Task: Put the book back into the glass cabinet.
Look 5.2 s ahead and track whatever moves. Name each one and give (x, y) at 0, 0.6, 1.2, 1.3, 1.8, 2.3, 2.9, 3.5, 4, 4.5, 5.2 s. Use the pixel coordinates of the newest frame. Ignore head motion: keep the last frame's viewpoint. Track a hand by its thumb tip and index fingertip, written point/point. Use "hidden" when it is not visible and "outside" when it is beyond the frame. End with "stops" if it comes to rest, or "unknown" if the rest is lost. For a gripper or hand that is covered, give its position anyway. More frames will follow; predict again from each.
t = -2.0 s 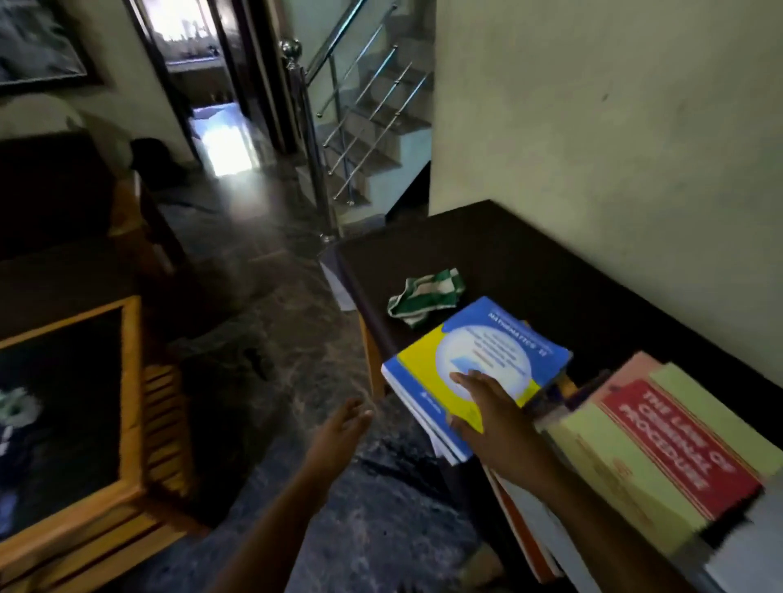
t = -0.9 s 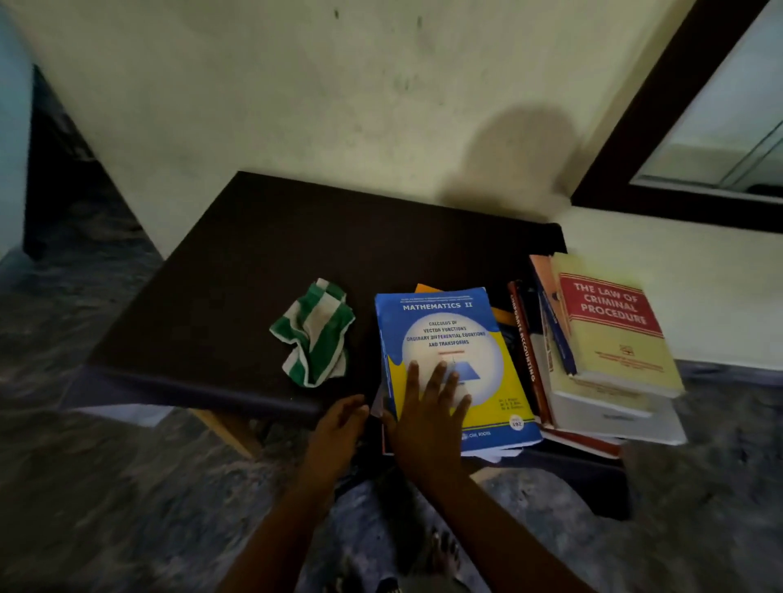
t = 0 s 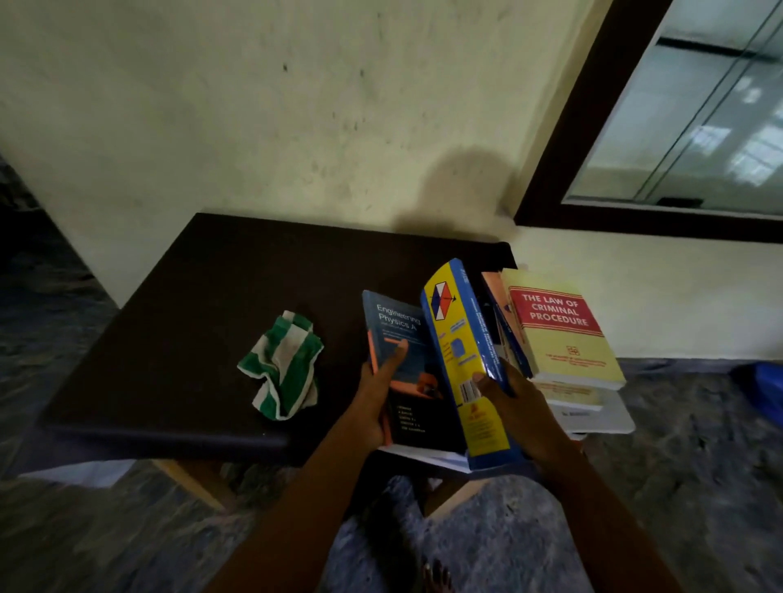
blue and yellow Mathematics II book: (471, 364) (524, 383) outside outside outside outside outside outside outside outside outside
dark Engineering Physics book: (410, 377) (419, 362) outside outside outside outside outside outside outside outside outside
left hand: (412, 355)/(402, 357) (422, 380)/(406, 321) outside outside outside outside outside outside outside outside outside
right hand: (474, 372)/(478, 349) (552, 386)/(553, 345) outside outside outside outside outside outside outside outside outside

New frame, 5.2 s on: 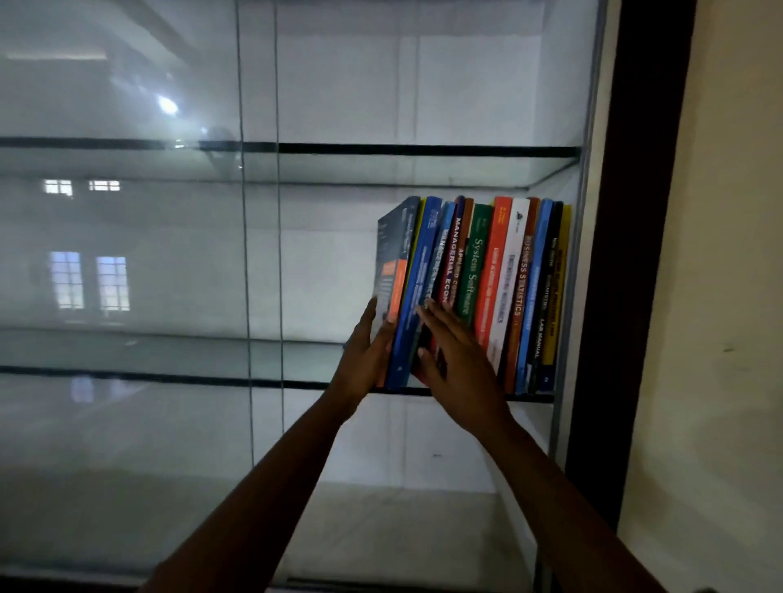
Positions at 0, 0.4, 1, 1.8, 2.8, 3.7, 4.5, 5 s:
left hand: (393, 316)/(383, 289) outside/(68, 569) unknown
right hand: (418, 345)/(421, 302) (184, 555)/(158, 522) unknown

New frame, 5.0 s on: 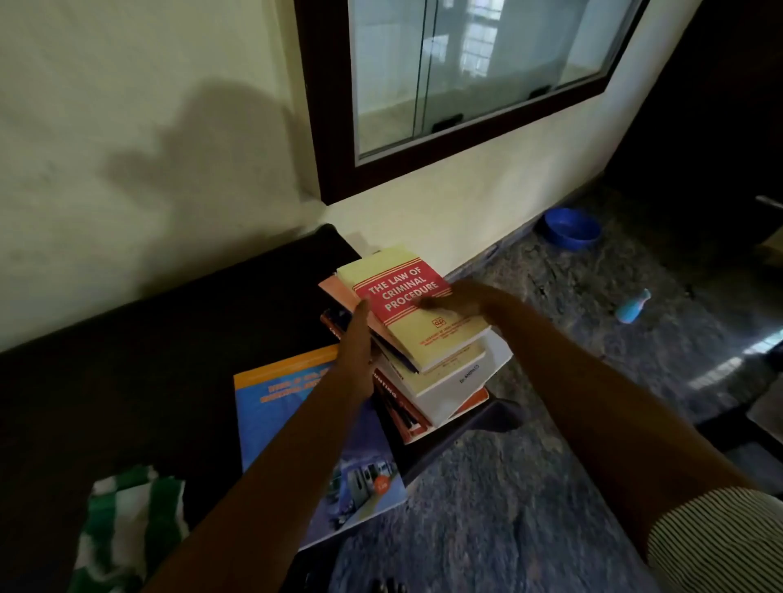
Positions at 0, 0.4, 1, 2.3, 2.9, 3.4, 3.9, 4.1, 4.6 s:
blue book with orange spine: (321, 440) (321, 440) (321, 440) (321, 440) (311, 437) (394, 455) (656, 293) (727, 232) (743, 83)
book bundle topped by yellow Criminal Procedure book: (410, 308) (398, 316) (241, 331) (117, 372) (117, 372) (117, 372) hidden hidden hidden
navy and white Discrete Mathematical Structure book: (455, 385) (455, 385) (455, 385) (423, 342) (413, 305) (503, 358) (749, 286) outside outside
left hand: (370, 303)/(381, 316) (381, 306)/(381, 318) (235, 344)/(235, 359) (275, 419)/(252, 432) (272, 412)/(255, 392) (407, 415)/(386, 379) (675, 259)/(667, 240) (738, 196)/(727, 182) (741, 53)/(727, 42)
right hand: (415, 301)/(428, 309) (400, 311)/(409, 315) (248, 319)/(262, 330) (390, 385)/(393, 341) (434, 337)/(426, 303) (567, 391)/(563, 329) outside outside outside

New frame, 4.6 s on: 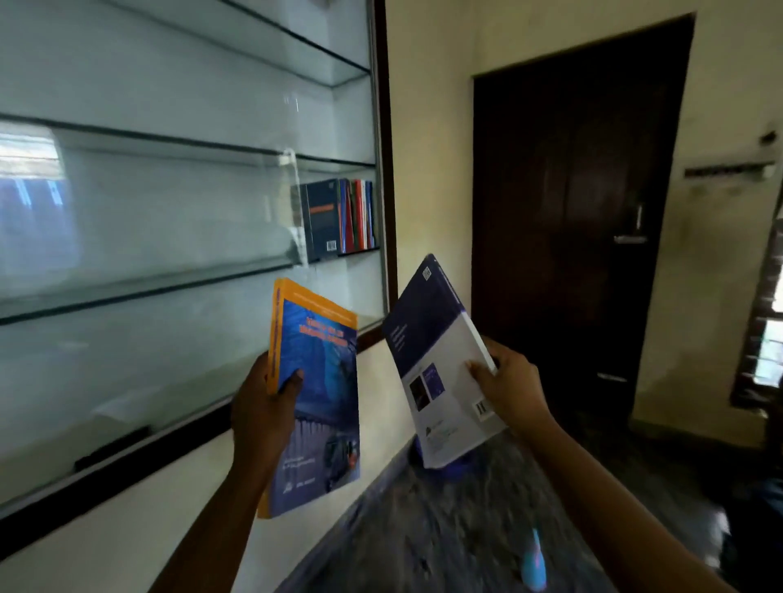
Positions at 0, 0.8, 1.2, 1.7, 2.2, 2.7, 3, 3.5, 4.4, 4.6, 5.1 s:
blue book with orange spine: (312, 397) (390, 174) (373, 120) (361, 110) (346, 120) (345, 124) (360, 128) (364, 130) hidden hidden hidden
navy and white Discrete Mathematical Structure book: (440, 363) (421, 183) (398, 125) (367, 119) (354, 125) (360, 129) (364, 127) (369, 127) hidden hidden hidden
left hand: (299, 365)/(288, 353) (371, 166)/(358, 153) (356, 107)/(344, 90) (350, 100)/(339, 82) (336, 108)/(325, 94) (352, 117)/(338, 104) (361, 137)/(348, 122) (368, 139)/(356, 125) (339, 314)/(334, 314) (366, 496)/(354, 488) outside
right hand: (471, 357)/(472, 334) (440, 185)/(441, 173) (414, 133)/(418, 122) (371, 132)/(377, 122) (358, 135)/(363, 124) (363, 153)/(368, 136) (368, 154)/(369, 137) (366, 154)/(364, 150) (349, 302)/(339, 303) (351, 402)/(341, 409) unknown

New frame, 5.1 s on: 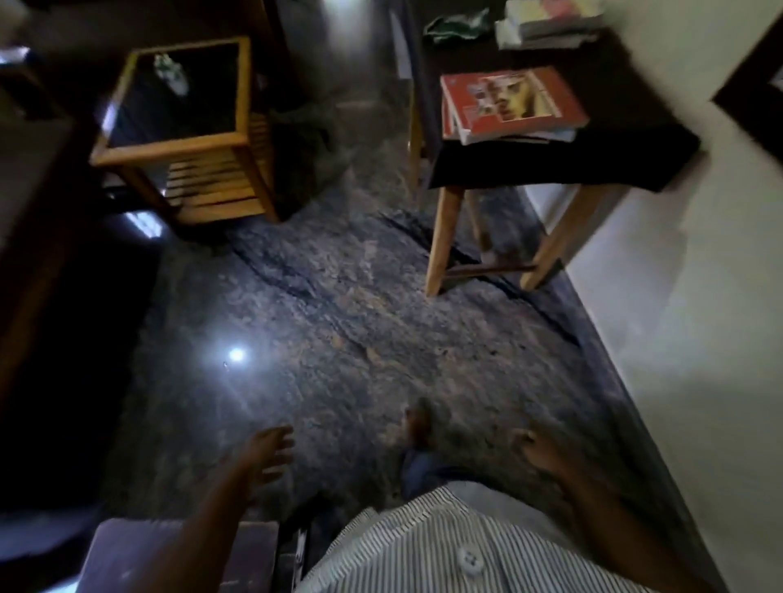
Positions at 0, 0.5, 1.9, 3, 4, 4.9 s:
red Corporate Accounting book: (511, 101) (511, 101) (507, 108) (510, 99) (508, 83) (512, 88)
light blue Constitutional Law book: hidden hidden hidden (506, 96) (509, 32) (505, 23)
left hand: (286, 418)/(297, 420) (274, 217)/(281, 222) (492, 38)/(499, 53) (502, 100)/(530, 108) (500, 47)/(526, 33) (509, 72)/(517, 93)

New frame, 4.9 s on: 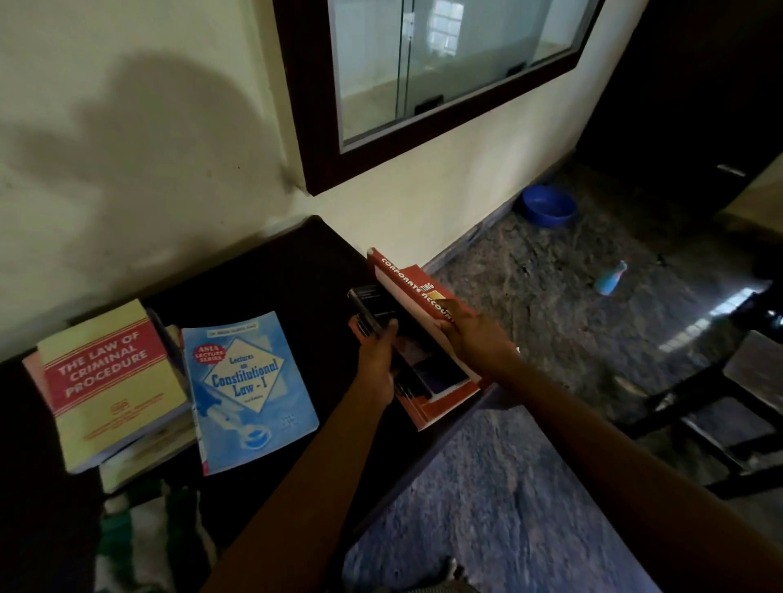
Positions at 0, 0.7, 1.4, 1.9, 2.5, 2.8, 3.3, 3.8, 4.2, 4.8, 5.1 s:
red Corporate Accounting book: (428, 308) (536, 314) (683, 117) outside outside outside outside outside outside outside outside
dark Cost Accounting book: (410, 345) (546, 312) (670, 67) outside outside outside outside outside outside outside outside
left hand: (396, 324)/(391, 322) (422, 321)/(420, 278) (594, 115)/(581, 84) outside outside outside outside outside outside outside outside
right hand: (437, 317)/(440, 294) (532, 289)/(524, 267) (705, 107)/(704, 99) outside outside outside outside outside outside outside outside

